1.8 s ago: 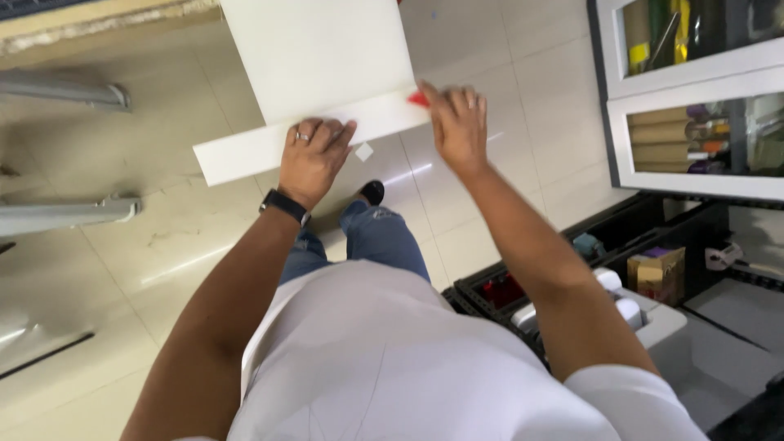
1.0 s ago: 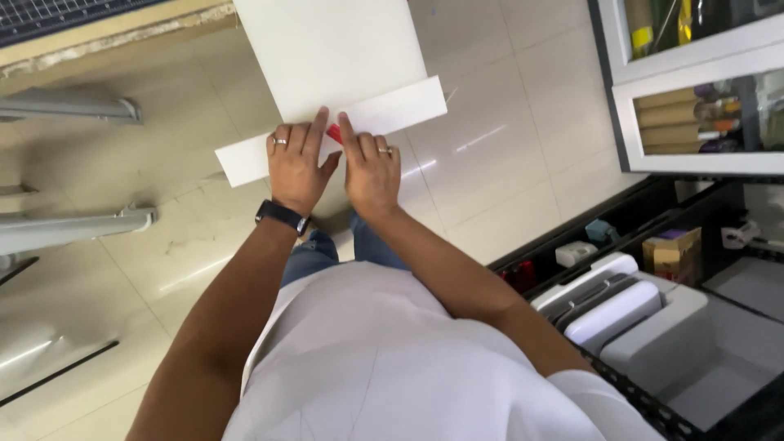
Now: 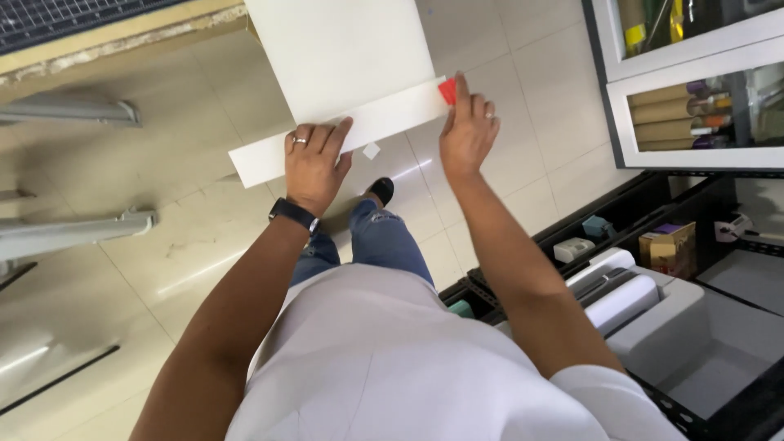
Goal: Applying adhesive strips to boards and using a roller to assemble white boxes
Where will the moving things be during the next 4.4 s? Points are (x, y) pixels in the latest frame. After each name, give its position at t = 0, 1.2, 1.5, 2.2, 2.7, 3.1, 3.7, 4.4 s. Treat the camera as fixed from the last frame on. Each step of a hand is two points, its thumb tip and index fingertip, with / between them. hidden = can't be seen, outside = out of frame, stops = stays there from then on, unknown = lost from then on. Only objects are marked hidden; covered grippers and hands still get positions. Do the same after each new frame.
white cardboard box tray: (342, 131) (339, 130) (341, 130) (339, 133) (390, 123) stops
red plastic squeegee: (448, 92) (413, 96) (377, 111) (432, 112) (438, 109) (406, 114) (414, 112) (356, 116)
left hand: (347, 151)/(348, 119) (363, 141)/(356, 123) (364, 142)/(347, 117) (262, 186)/(180, 123) (327, 158)/(270, 107) (324, 163)/(270, 110) (323, 163)/(277, 110) (337, 155)/(329, 139)
right hand: (446, 111)/(451, 82) (424, 97)/(408, 88) (388, 110)/(369, 101) (434, 121)/(445, 91) (435, 124)/(448, 93) (413, 128)/(417, 96) (418, 124)/(416, 95) (370, 120)/(357, 111)

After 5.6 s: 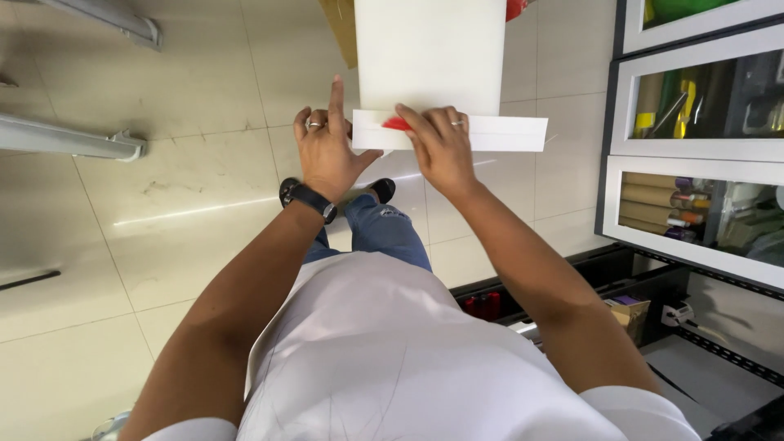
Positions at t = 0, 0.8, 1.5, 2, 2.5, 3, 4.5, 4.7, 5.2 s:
red plastic squeegee: (397, 124) (360, 139) (423, 117) (434, 122) (449, 128) (363, 147) (368, 155) (363, 139) (362, 149)
left hand: (383, 150)/(333, 81) (372, 149)/(334, 92) (375, 151)/(340, 90) (374, 150)/(342, 88) (371, 146)/(344, 87) (371, 151)/(352, 87) (355, 144)/(348, 112) stops
right hand: (411, 128)/(397, 108) (380, 142)/(360, 132) (440, 135)/(439, 104) (437, 142)/(447, 111) (444, 144)/(453, 116) (395, 149)/(370, 138) (384, 149)/(370, 140) (379, 143)/(366, 136) (378, 148)/(366, 145)

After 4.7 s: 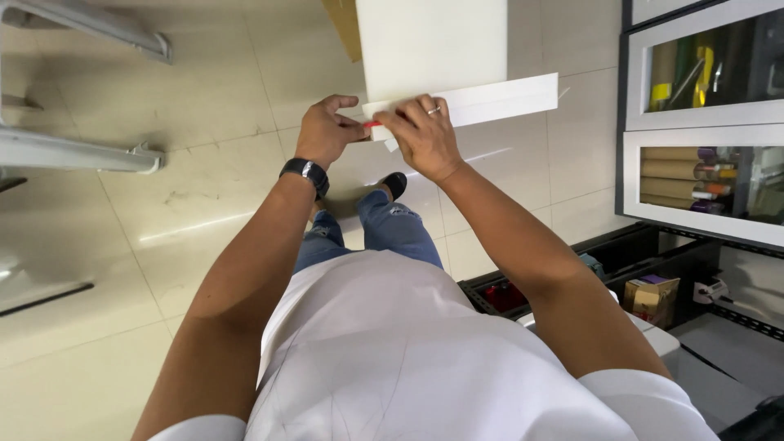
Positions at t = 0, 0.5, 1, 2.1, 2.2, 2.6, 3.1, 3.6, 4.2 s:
white cardboard box tray: (461, 107) (459, 107) (459, 113) (431, 111) (430, 110) (411, 114) (413, 110) stops
red plastic squeegee: (372, 124) (372, 134) (375, 138) (450, 104) (510, 95) (511, 100) (521, 95) (508, 93) (497, 107)
left hand: (371, 132)/(358, 103) (368, 130)/(357, 103) (367, 131)/(356, 104) (353, 146)/(309, 82) (353, 145)/(310, 82) (331, 149)/(284, 85) (334, 147)/(288, 83) stops
right hand: (389, 126)/(376, 121) (388, 132)/(376, 130) (389, 130)/(377, 128) (456, 123)/(458, 102) (500, 111)/(513, 90) (504, 115)/(512, 95) (525, 107)/(529, 88) (521, 102)/(514, 89) (503, 125)/(509, 103)

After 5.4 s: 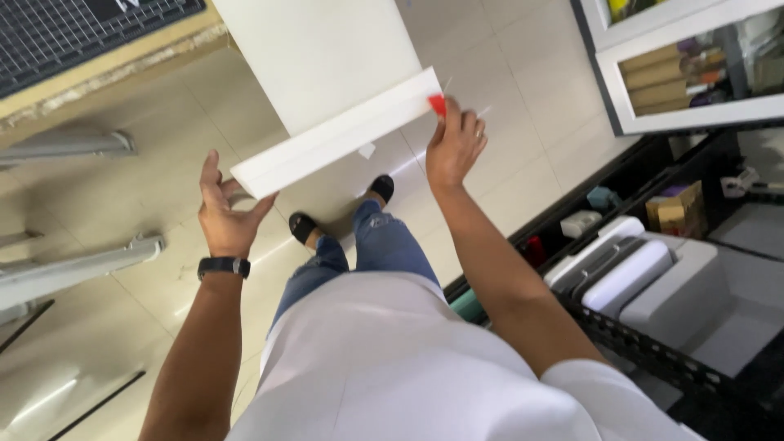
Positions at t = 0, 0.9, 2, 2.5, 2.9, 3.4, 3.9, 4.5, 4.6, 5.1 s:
red plastic squeegee: (437, 105) (325, 142) (365, 111) (284, 165) (326, 134) (309, 142) (415, 89) (428, 79) (411, 97) (387, 108)
right hand: (440, 114)/(445, 97) (356, 153)/(339, 129) (371, 136)/(375, 114) (326, 166)/(311, 138) (345, 151)/(339, 125) (350, 145)/(339, 122) (421, 113)/(416, 84) (428, 109)/(435, 81) (412, 118)/(415, 88) (401, 124)/(395, 103)

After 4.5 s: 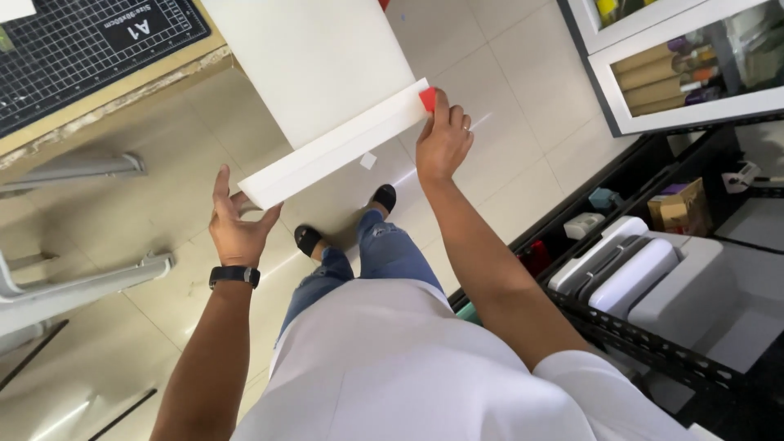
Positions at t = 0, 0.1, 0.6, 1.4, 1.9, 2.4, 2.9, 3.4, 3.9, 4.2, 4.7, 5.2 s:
white cardboard box tray: (338, 143) (341, 151) (340, 150) (342, 147) (387, 126) (381, 132) (381, 124) (383, 129) (373, 137) (365, 137) (365, 170) (385, 134)
red plastic squeegee: (429, 99) (413, 116) (391, 126) (428, 102) (449, 102) (433, 110) (383, 126) (303, 178) (476, 86) (334, 43) (339, 57) (339, 57)
left hand: (279, 207)/(222, 172) (280, 207)/(222, 173) (279, 210)/(221, 175) (286, 210)/(228, 176) (328, 186)/(276, 154) (323, 186)/(263, 149) (324, 184)/(271, 148) (323, 185)/(275, 146) (312, 191)/(260, 150) (308, 208)/(259, 160) (321, 244)/(264, 201) (326, 204)/(270, 168)
right hand: (430, 126)/(435, 100) (415, 135)/(417, 107) (404, 142)/(399, 122) (438, 110)/(432, 100) (453, 115)/(458, 89) (423, 127)/(429, 104) (382, 156)/(383, 136) (323, 185)/(309, 161) (472, 98)/(482, 73) (352, 60)/(337, 25) (370, 191)/(339, 165) (381, 148)/(354, 128)

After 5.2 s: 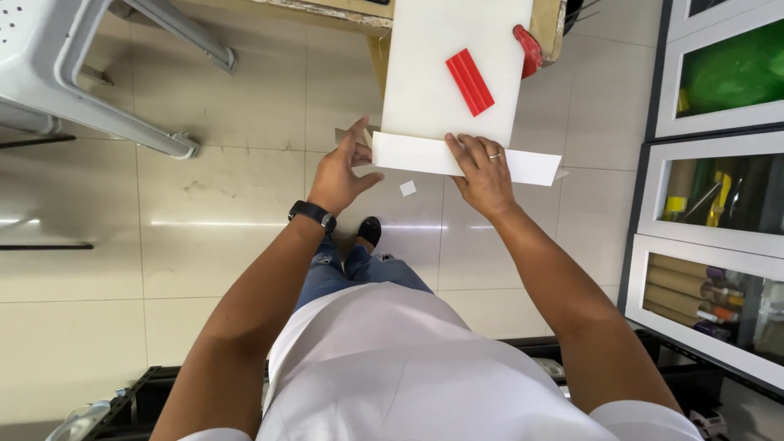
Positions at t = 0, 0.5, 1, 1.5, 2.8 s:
white cardboard box tray: (466, 159) (465, 156) (453, 167) (292, 255) outside
left hand: (379, 179)/(360, 119) (381, 167)/(359, 112) (374, 192)/(355, 122) (286, 264)/(268, 200) outside
right hand: (450, 170)/(444, 137) (450, 172)/(451, 136) (441, 186)/(440, 164) (362, 246)/(355, 225) outside

